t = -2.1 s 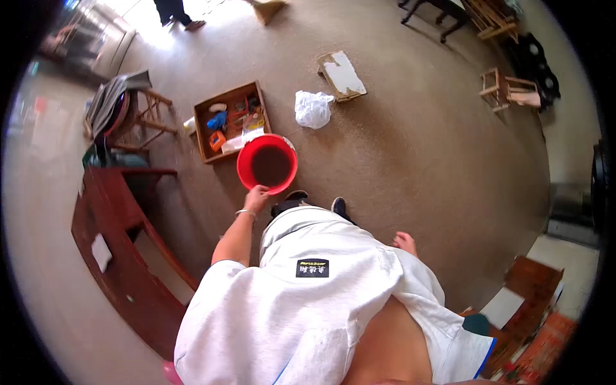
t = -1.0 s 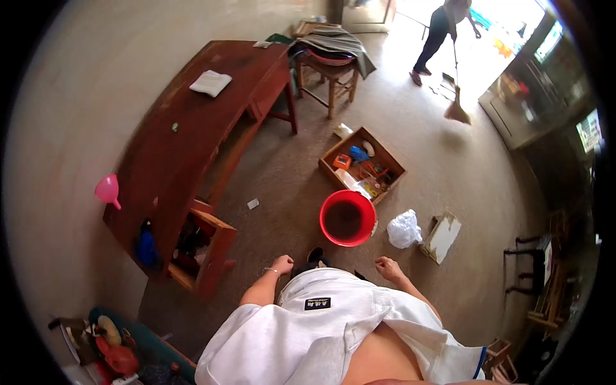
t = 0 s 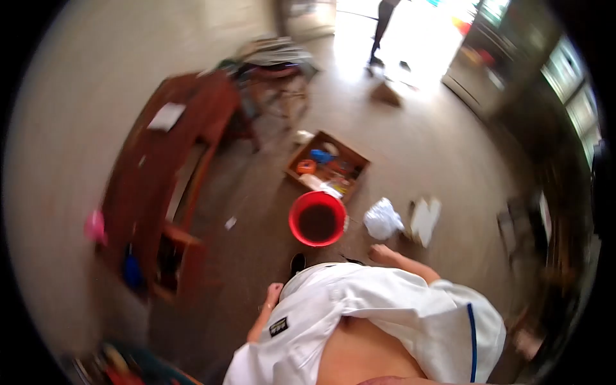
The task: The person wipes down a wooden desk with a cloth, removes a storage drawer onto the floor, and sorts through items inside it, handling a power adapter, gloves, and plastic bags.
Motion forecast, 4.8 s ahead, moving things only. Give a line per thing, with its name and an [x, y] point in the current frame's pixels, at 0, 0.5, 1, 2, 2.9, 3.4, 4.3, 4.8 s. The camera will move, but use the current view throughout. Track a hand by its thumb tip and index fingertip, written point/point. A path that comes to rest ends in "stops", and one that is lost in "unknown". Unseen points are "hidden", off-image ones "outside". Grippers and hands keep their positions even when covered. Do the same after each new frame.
left hand: [283, 284]/[282, 287] [277, 270]/[276, 268] [290, 267]/[289, 264] [284, 270]/[282, 267] [285, 274]/[282, 270] [283, 276]/[281, 272] [310, 294]/[300, 280] [306, 295]/[297, 279]
right hand: [370, 257]/[372, 258] [362, 278]/[362, 275] [362, 278]/[362, 276] [357, 279]/[357, 276] [357, 281]/[357, 278] [358, 281]/[356, 277] [339, 256]/[340, 257] [339, 220]/[351, 220]

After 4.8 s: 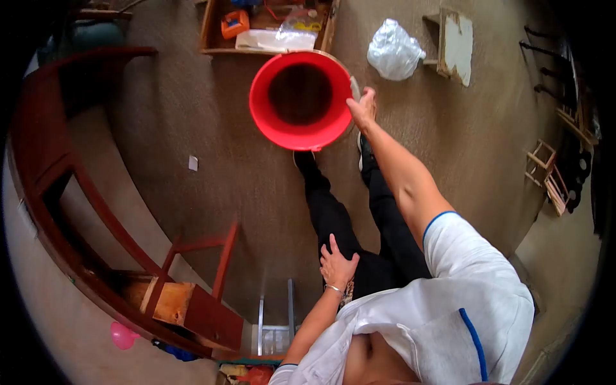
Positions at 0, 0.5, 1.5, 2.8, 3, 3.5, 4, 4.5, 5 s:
red plastic bucket: [301, 101] [304, 106] [439, 123] [415, 101] stops
left hand: [355, 256]/[330, 236] [332, 257]/[321, 252] [335, 290]/[332, 288] [246, 122]/[244, 117] [243, 197]/[246, 194] [298, 72]/[290, 68] [324, 58]/[317, 58] [325, 32]/[324, 35] [286, 52]/[284, 69]
right hand: [345, 99]/[366, 89] [317, 108]/[327, 108] [443, 151]/[447, 145] outside unknown

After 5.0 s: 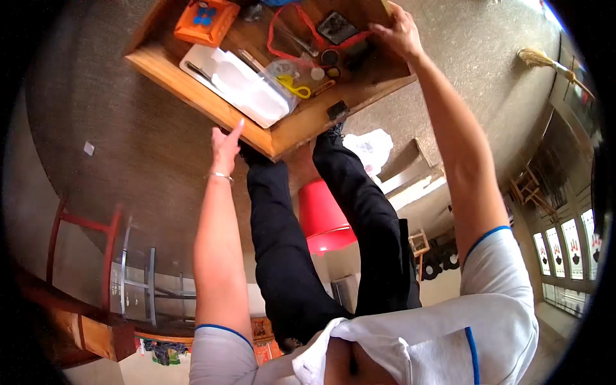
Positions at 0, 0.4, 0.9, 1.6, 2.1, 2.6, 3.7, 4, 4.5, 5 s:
large wooden drawer with assorted items: [274, 58] [271, 53] [283, 22] outside outside outside outside outside outside outside
left hand: [242, 121]/[227, 129] [232, 121]/[227, 126] [223, 131]/[220, 142] [181, 188]/[185, 207] [183, 213]/[185, 222] [203, 186]/[194, 186] [197, 208]/[191, 209] [217, 203]/[209, 202] [230, 198]/[218, 195] [388, 241]/[365, 193]
right hand: [374, 24]/[387, 1] [380, 13]/[385, 1] [429, 32]/[426, 10] unknown

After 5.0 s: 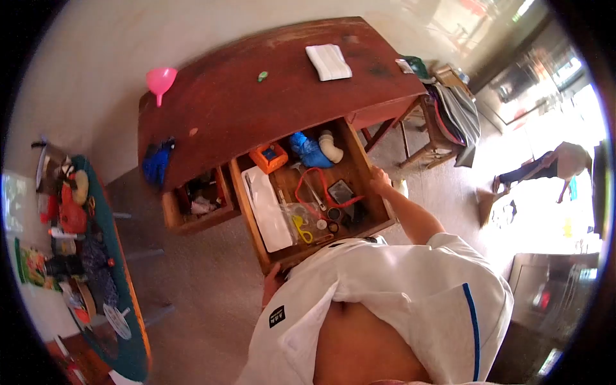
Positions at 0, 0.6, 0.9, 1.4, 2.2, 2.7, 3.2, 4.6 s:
large wooden drawer with assorted items: [308, 193] [319, 194] [322, 190] [308, 197] [291, 177] [292, 168] stops
left hand: [273, 268]/[277, 264] [278, 236]/[284, 240] [278, 232]/[282, 237] [262, 257]/[273, 256] [257, 215]/[269, 218] [249, 200]/[261, 201] [340, 205]/[337, 208] [338, 135]/[344, 133]
right hand: [371, 180]/[370, 167] [374, 217]/[387, 224] [352, 225]/[363, 230] [352, 224]/[356, 219] [334, 185]/[332, 185] [324, 168]/[324, 171] [384, 168]/[381, 169] [397, 67]/[400, 64]

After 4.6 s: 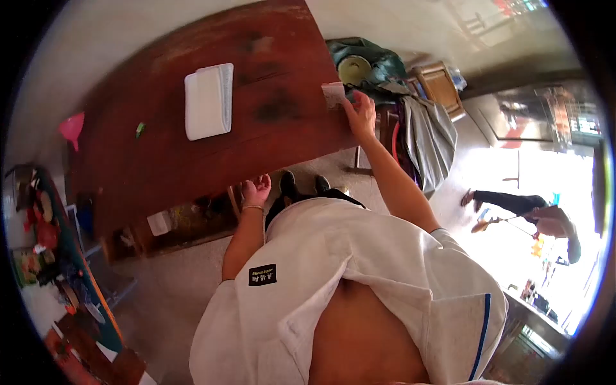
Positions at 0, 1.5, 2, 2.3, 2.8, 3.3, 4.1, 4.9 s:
folded white cloth: [209, 101] [206, 102] [190, 87] [175, 129] [282, 181] [294, 194] [322, 173] [327, 247]
left hand: [248, 172]/[254, 170] [219, 142]/[206, 131] [189, 124]/[187, 125] [172, 187]/[175, 181] [262, 232]/[267, 216] [282, 249]/[278, 232] [322, 179]/[311, 164] [348, 243]/[349, 241]
right hand: [346, 101]/[356, 93] [315, 118]/[321, 99] [315, 117]/[320, 103] [315, 117]/[319, 102] [318, 102]/[328, 83] [317, 217]/[288, 199] [369, 184]/[358, 168] [342, 278]/[348, 279]

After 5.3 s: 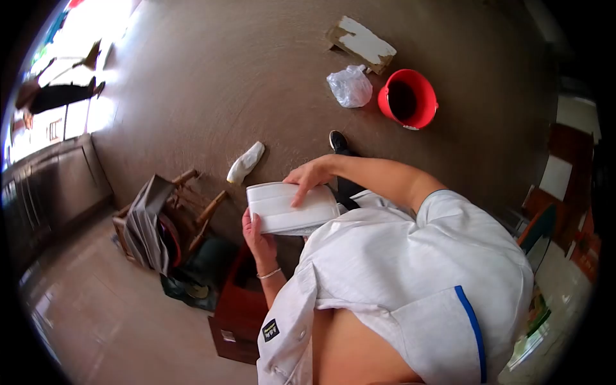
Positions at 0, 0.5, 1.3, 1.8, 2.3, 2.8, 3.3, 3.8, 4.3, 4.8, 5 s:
folded white cloth: [292, 208] [356, 111] [322, 125] [331, 144] [312, 190] [330, 303] [277, 345] [299, 357] [322, 368] [341, 351] [345, 353]
white plastic bag: [349, 87] [349, 87] [327, 107] [312, 101] [226, 179] [254, 336] [265, 359] [308, 359] [316, 365] [330, 349] [335, 351]
left hand: [255, 214]/[255, 205] [329, 166]/[321, 157] [324, 109]/[324, 101] [289, 117]/[284, 93] [238, 243]/[171, 237] [292, 358]/[258, 363] [321, 361]/[310, 375] [325, 377]/outside outside [359, 379]/[353, 381] [358, 375]/[351, 378]
right hand: [295, 208]/[285, 202] [355, 114]/[363, 112] [326, 124]/[325, 122] [348, 140]/[344, 136] [345, 186]/[327, 179] [290, 315]/[261, 295] [249, 355]/[241, 348] [302, 340]/[293, 341] [264, 338]/[271, 351] [256, 334]/[253, 336] [277, 349]/[273, 347]

